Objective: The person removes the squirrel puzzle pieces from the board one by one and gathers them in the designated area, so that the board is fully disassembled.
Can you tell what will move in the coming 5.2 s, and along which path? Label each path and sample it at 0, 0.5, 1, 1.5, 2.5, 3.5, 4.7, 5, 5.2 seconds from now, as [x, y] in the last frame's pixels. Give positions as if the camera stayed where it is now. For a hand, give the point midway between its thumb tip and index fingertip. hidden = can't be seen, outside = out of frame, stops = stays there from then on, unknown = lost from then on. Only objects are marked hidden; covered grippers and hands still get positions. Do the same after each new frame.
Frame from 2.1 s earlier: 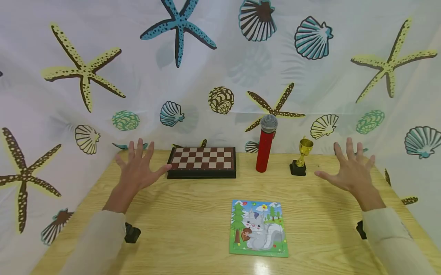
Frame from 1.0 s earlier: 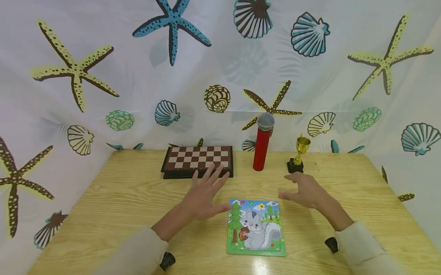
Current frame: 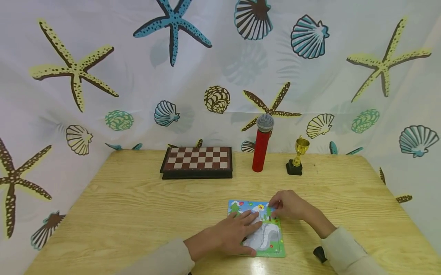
puzzle piece with small trees and sky: [269, 212] [269, 213] [267, 212] [273, 206] [320, 196] stops
right hand: [254, 203] [253, 201] [254, 199] [261, 194] [300, 184] [283, 182] [245, 201] stops

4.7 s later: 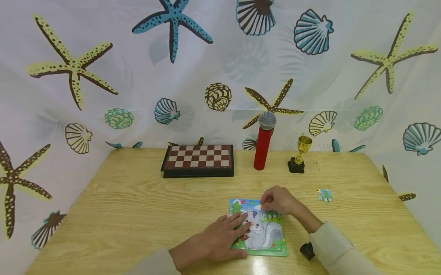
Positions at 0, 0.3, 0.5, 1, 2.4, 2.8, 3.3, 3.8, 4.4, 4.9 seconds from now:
puzzle piece with sky and squirrel ears: [254, 209] [255, 209] [254, 208] [256, 208] [302, 194] [306, 193] stops
right hand: [246, 199] [245, 199] [245, 197] [246, 197] [288, 184] [290, 183] [281, 180] [252, 188] [234, 198] [231, 199]

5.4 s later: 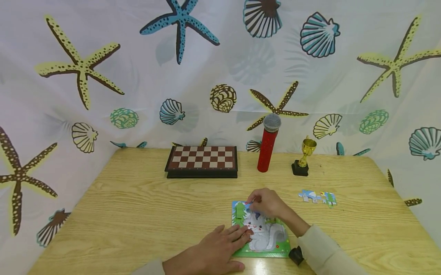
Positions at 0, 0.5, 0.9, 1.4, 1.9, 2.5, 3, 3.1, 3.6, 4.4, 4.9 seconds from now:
puzzle piece with large green treetop: [242, 211] [248, 209] [269, 201] [284, 195] [291, 196] stops
puzzle piece with top of squirrel tail: [274, 228] [274, 228] [274, 228] [274, 228] [274, 228] [274, 228] [274, 228] [274, 228] [274, 227] [275, 227] [288, 220]
right hand: [235, 198] [241, 195] [258, 188] [272, 183] [276, 184] [272, 186] [262, 207] [261, 209] [261, 211] [263, 209] [276, 203]

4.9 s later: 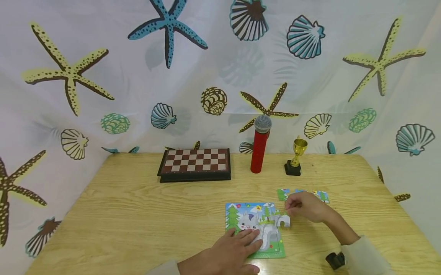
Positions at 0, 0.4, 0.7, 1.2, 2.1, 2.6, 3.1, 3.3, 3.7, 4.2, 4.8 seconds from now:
puzzle piece with top of squirrel tail: [280, 220] [304, 216] [314, 215] [325, 214] stops
puzzle piece with squirrel face: [252, 225] [252, 225] [252, 225] [252, 225] [252, 225] [252, 225] [252, 225] [252, 225] [252, 226] [252, 225] [265, 219]
right hand: [269, 203] [288, 200] [297, 200] [307, 199] [303, 196] [269, 199] [246, 205] [242, 207] [240, 209] [239, 208] [249, 201]

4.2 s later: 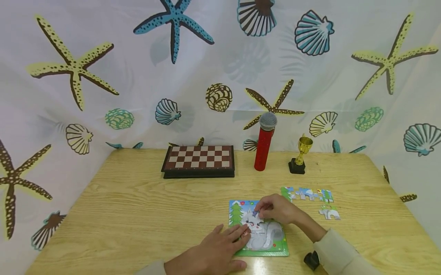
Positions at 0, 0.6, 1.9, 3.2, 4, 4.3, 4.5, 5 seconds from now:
puzzle piece with squirrel face: [256, 222] [269, 217] [312, 214] stops
right hand: [243, 205] [253, 199] [289, 195] [245, 200] [234, 211] stops

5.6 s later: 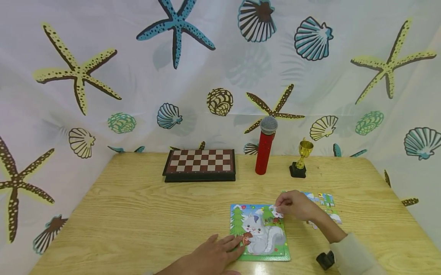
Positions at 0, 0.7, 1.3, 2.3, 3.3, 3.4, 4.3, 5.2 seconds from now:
puzzle piece with tree and acorn top: [273, 215] [294, 216] [295, 217] hidden hidden hidden [294, 216] [294, 216]
puzzle piece with tail base and grass: [276, 245] [276, 245] [276, 245] [276, 245] [276, 244] [277, 243] [321, 238] [343, 241]
right hand: [259, 201] [278, 201] [276, 203] [257, 222] [258, 220] [260, 219] [298, 214] [317, 217]

